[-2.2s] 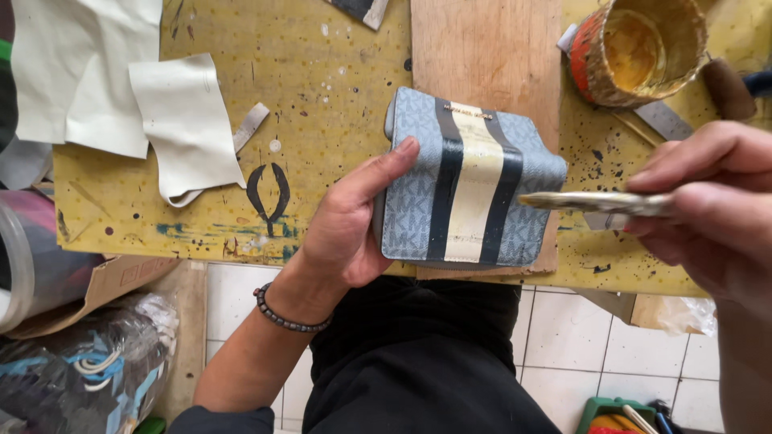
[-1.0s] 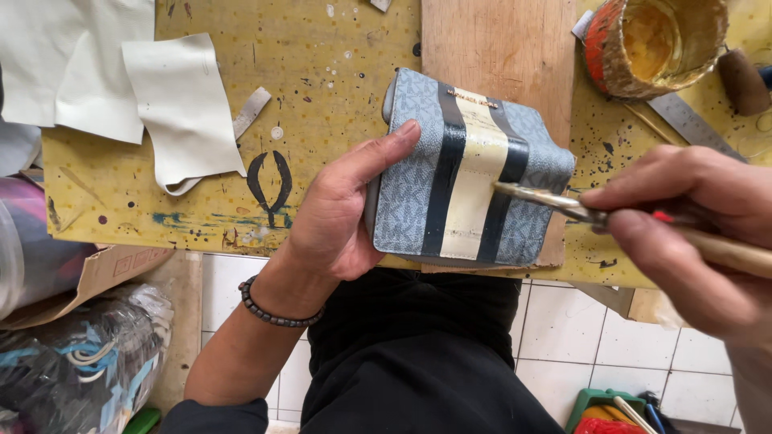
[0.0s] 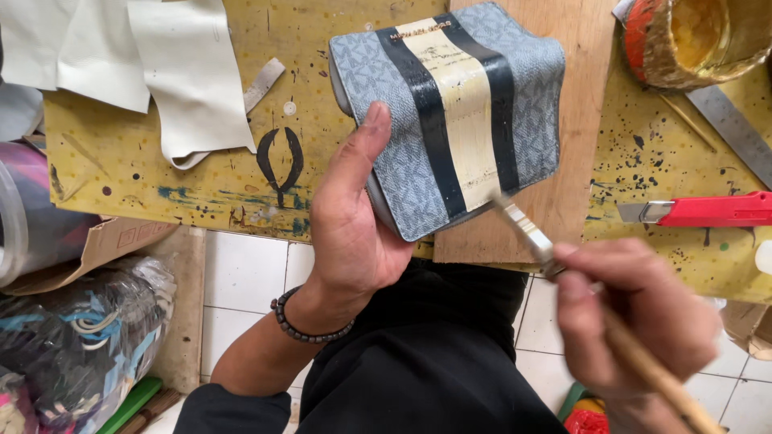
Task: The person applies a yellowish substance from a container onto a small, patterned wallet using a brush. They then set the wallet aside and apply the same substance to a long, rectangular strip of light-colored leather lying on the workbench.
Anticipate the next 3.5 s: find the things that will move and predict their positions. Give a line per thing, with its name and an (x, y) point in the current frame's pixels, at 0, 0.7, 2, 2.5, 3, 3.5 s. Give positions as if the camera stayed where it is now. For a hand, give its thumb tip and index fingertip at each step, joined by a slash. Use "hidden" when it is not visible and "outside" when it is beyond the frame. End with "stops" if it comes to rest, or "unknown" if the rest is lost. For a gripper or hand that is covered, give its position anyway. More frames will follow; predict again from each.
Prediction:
blue patterned wallet with stripes: (458, 115) (465, 154) (475, 166) (473, 160) (478, 165) (507, 164)
wooden-handled brush: (609, 323) (657, 284) (701, 225) (689, 280) (689, 298) (654, 307)
left hand: (380, 116)/(405, 95) (394, 127)/(428, 117) (405, 139)/(437, 136) (403, 138)/(427, 134) (409, 142)/(433, 138) (444, 142)/(462, 145)
right hand: (572, 266)/(575, 254) (597, 242)/(582, 240) (636, 202)/(613, 198) (625, 239)/(611, 241) (614, 252)/(600, 257) (581, 265)/(560, 254)

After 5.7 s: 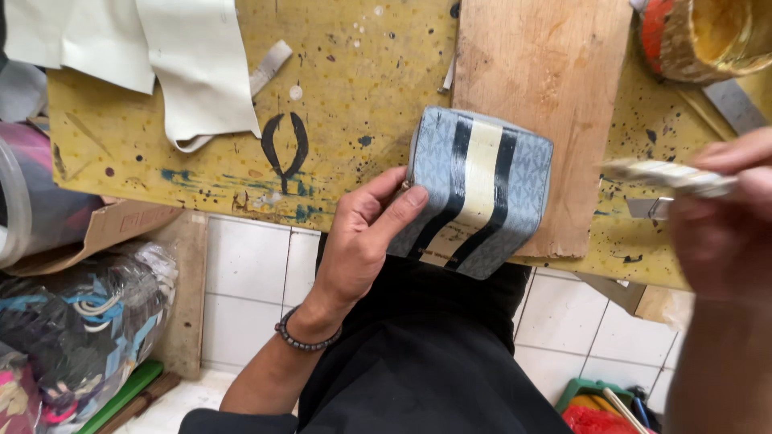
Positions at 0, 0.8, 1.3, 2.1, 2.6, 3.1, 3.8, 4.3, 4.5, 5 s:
blue patterned wallet with stripes: (476, 193) (474, 188) (474, 189) (477, 187) (481, 186) (483, 186) (518, 174) (528, 176) stops
wooden-handled brush: (718, 184) (604, 188) (601, 227) (608, 173) (608, 142) (621, 222) outside (732, 216) (688, 216) (700, 198)
left hand: (421, 191)/(442, 176) (422, 193)/(443, 178) (421, 192)/(442, 175) (424, 196)/(445, 185) (424, 196)/(442, 188) (424, 192)/(443, 181) (458, 157)/(472, 155) (484, 133)/(463, 169) (491, 135)/(468, 172) (494, 138)/(473, 171)
right hand: (740, 174)/(713, 173) (551, 178)/(538, 167) (548, 219)/(541, 203) (545, 161)/(540, 153) (543, 134)/(542, 131) (566, 206)/(554, 205) outside/(763, 39) (723, 192)/(745, 203) (659, 208)/(647, 187) (677, 189)/(667, 168)

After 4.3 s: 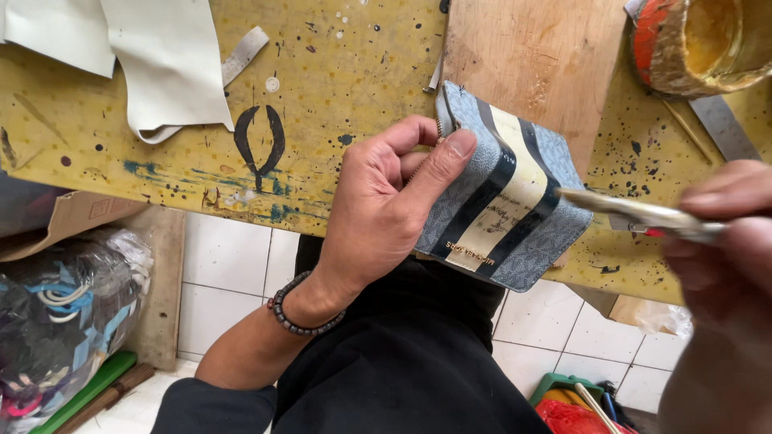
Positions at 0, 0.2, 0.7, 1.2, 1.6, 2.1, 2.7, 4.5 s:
blue patterned wallet with stripes: (513, 190) (516, 190) (518, 193) (521, 200) (525, 190) (530, 182) (519, 194) (539, 194)
wooden-handled brush: (712, 231) (673, 238) (686, 220) (666, 271) (686, 247) (721, 212) (622, 331) (751, 244)
left hand: (469, 143)/(446, 179) (476, 145)/(451, 183) (479, 149)/(455, 182) (486, 144)/(462, 183) (489, 164)/(470, 191) (490, 156)/(461, 186) (492, 133)/(454, 173) (488, 138)/(504, 154)
right hand: (705, 207)/(725, 220) (644, 228)/(633, 205) (664, 209)/(654, 187) (626, 254)/(614, 228) (664, 237)/(639, 213) (736, 198)/(700, 181) (579, 290)/(543, 268) (757, 234)/(725, 222)

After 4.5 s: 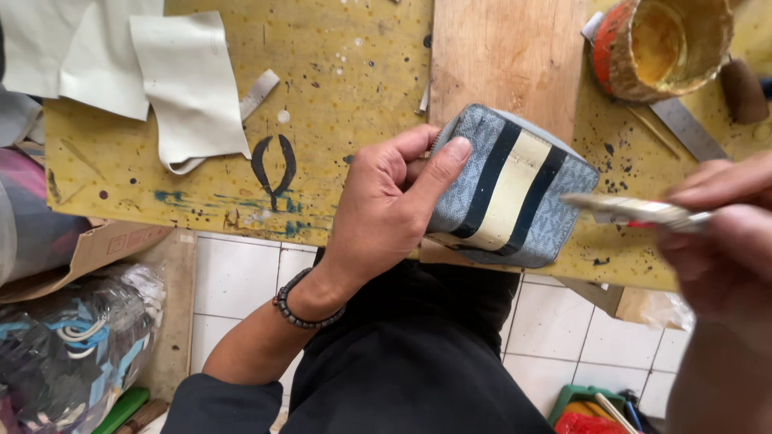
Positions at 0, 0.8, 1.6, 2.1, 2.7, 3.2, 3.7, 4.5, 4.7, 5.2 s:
blue patterned wallet with stripes: (513, 189) (513, 228) (458, 128) (460, 164) (485, 182) (496, 183) (497, 182) (497, 182) (492, 175) (494, 173)
wooden-handled brush: (706, 222) (649, 275) outside (729, 145) (641, 257) (630, 252) (584, 285) (606, 259) (646, 254) (599, 256)
left hand: (466, 146)/(482, 159) (465, 184)/(483, 191) (382, 140)/(404, 116) (391, 171)/(420, 149) (414, 196)/(443, 163) (425, 202)/(456, 171) (430, 202)/(463, 176) (426, 205)/(453, 180) (417, 198)/(445, 174) (421, 196)/(451, 176)
right hand: (709, 213)/(681, 204) (605, 247)/(602, 232) outside unknown

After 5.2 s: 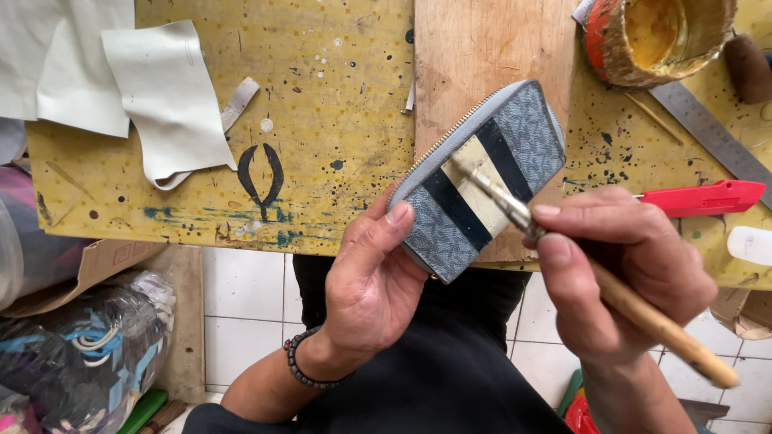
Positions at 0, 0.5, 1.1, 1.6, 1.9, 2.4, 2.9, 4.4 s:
blue patterned wallet with stripes: (480, 183) (485, 186) (475, 119) (489, 114) (493, 113) (504, 120) (507, 119) (488, 125)
wooden-handled brush: (591, 268) (602, 286) outside outside outside outside (758, 87) outside
left hand: (405, 210)/(436, 187) (392, 186)/(423, 171) (414, 111)/(449, 55) (434, 75)/(457, 32) (438, 79)/(458, 23) (452, 114)/(478, 29) (450, 121)/(481, 37) (427, 108)/(475, 72)
right hand: (563, 228)/(565, 211) (570, 244)/(566, 229) (760, 40)/(754, 41) outside outside (670, 69)/(662, 66) (658, 80)/(655, 77) (752, 16)/(751, 18)

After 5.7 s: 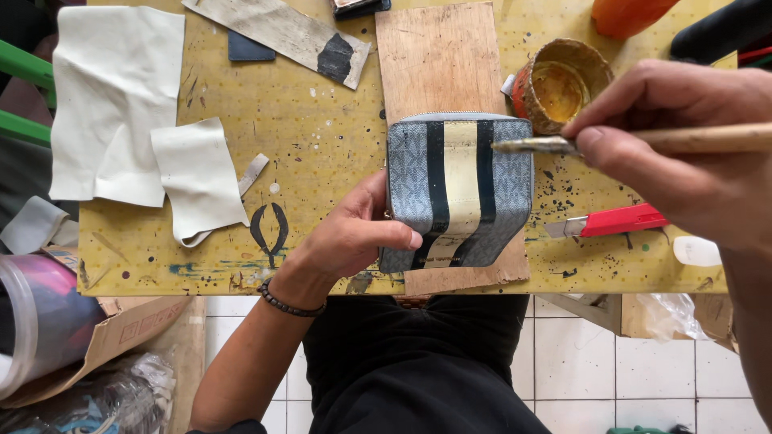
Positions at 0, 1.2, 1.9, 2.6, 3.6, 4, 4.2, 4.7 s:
blue patterned wallet with stripes: (460, 190) (429, 181) (439, 186) (435, 196) (443, 189) (443, 187) (442, 177) (442, 166)
wooden-handled brush: (645, 142) (718, 85) (664, 92) (542, 192) (564, 203) (536, 249) (553, 216) (665, 156)
left hand: (419, 240)/(430, 191) (396, 181)/(415, 154) (387, 176)/(411, 169) (399, 189)/(419, 182) (407, 171)/(431, 168) (397, 153)/(424, 157) (395, 148)/(421, 156) (388, 179)/(402, 158)
right hand: (573, 132)/(566, 140) (653, 66)/(655, 75) (712, 86)/(688, 80) (492, 192)/(482, 189) (502, 188)/(492, 186) (491, 214)/(481, 214) (499, 192)/(492, 196) (639, 146)/(624, 143)

